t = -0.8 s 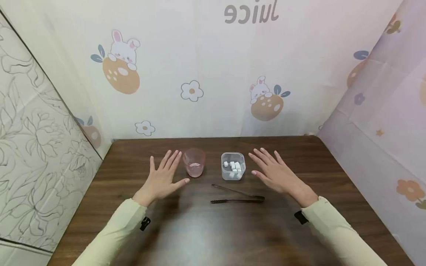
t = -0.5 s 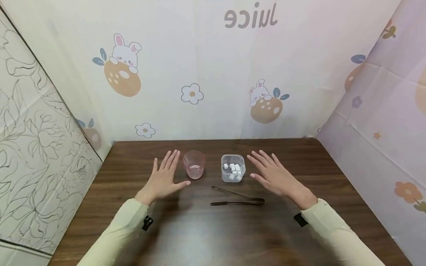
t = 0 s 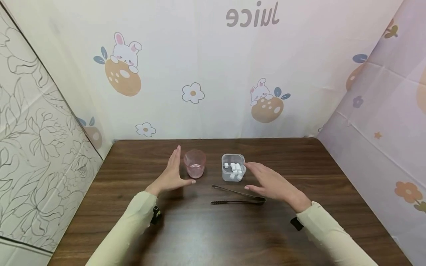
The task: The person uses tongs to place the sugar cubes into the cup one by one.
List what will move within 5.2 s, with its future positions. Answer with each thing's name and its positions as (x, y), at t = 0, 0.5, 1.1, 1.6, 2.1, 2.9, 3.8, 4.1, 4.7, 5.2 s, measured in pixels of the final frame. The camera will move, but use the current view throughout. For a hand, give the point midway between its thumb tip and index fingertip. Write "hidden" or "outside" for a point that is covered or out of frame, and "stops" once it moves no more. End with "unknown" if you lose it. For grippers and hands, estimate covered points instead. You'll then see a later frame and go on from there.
dark metal tongs: (238, 198) (238, 198) (238, 198) (237, 199) (237, 199) (241, 179) (253, 160) (252, 160) (246, 161) (244, 160)
left hand: (193, 165) (194, 162) (197, 160) (203, 164) stops
right hand: (252, 176) (248, 192) (247, 202) (248, 202) (249, 202) (254, 182) (267, 162) (271, 161) (263, 158) (257, 156)

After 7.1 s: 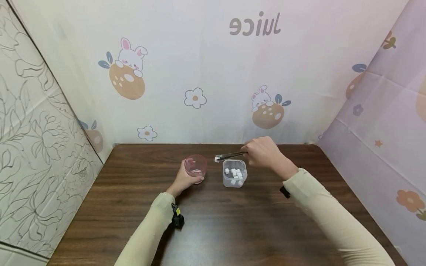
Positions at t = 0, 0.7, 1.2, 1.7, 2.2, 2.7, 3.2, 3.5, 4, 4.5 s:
dark metal tongs: (236, 154) (214, 159) (205, 163) (203, 166) (202, 167) (203, 165) (213, 154) (221, 151) (238, 151) (247, 160)
white sugar cube: (217, 159) (195, 164) (191, 169) (194, 171) hidden hidden hidden hidden hidden hidden
right hand: (255, 156) (228, 159) (222, 165) (217, 167) (216, 166) (217, 166) (229, 156) (239, 153) (257, 153) (266, 162)

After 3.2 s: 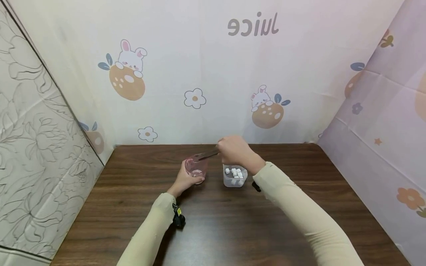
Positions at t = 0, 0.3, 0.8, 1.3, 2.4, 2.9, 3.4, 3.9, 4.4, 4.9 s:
dark metal tongs: (212, 154) (220, 151) (238, 150) (247, 160) (240, 168) (238, 169) (238, 169) (243, 166) (245, 159) (240, 157)
white sugar cube: (228, 171) (228, 171) (228, 171) (228, 171) (228, 171) (226, 169) (225, 170) (228, 166) (228, 159) (221, 157)
right hand: (229, 155) (238, 152) (257, 152) (266, 162) (258, 171) (254, 172) (255, 172) (261, 170) (267, 164) (262, 160)

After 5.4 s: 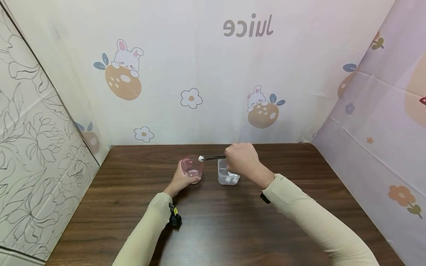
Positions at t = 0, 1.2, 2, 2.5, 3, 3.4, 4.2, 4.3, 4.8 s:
dark metal tongs: (220, 157) (198, 166) (201, 161) (217, 150) (236, 153) (241, 160) (238, 167) stops
white sugar cube: (201, 158) (191, 168) hidden hidden hidden hidden hidden hidden hidden
right hand: (241, 161) (209, 166) (214, 163) (236, 152) (255, 155) (258, 162) (255, 168) stops

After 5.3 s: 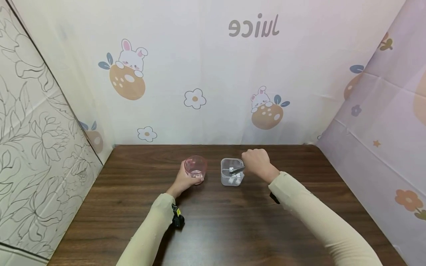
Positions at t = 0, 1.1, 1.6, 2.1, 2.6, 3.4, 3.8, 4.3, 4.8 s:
dark metal tongs: (240, 169) (237, 170) (238, 169) (240, 164) (240, 158) (230, 154) (221, 154) (207, 160) (203, 166)
white sugar cube: hidden (231, 175) (232, 174) (232, 170) (230, 164) (218, 159) (208, 160) (197, 167) (196, 172)
right hand: (255, 170) (252, 171) (254, 168) (255, 166) (256, 159) (249, 154) (240, 155) (225, 162) (216, 169)

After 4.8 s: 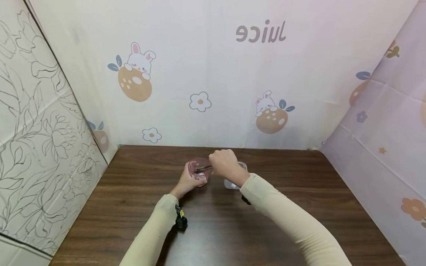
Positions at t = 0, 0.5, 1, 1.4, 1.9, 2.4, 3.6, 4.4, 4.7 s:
dark metal tongs: (208, 168) (206, 169) (207, 167) (213, 163) (228, 158) (244, 159) (245, 174) (244, 175) (246, 171)
right hand: (220, 171) (218, 171) (219, 171) (229, 165) (247, 161) (261, 163) (263, 174) (260, 178) (264, 173)

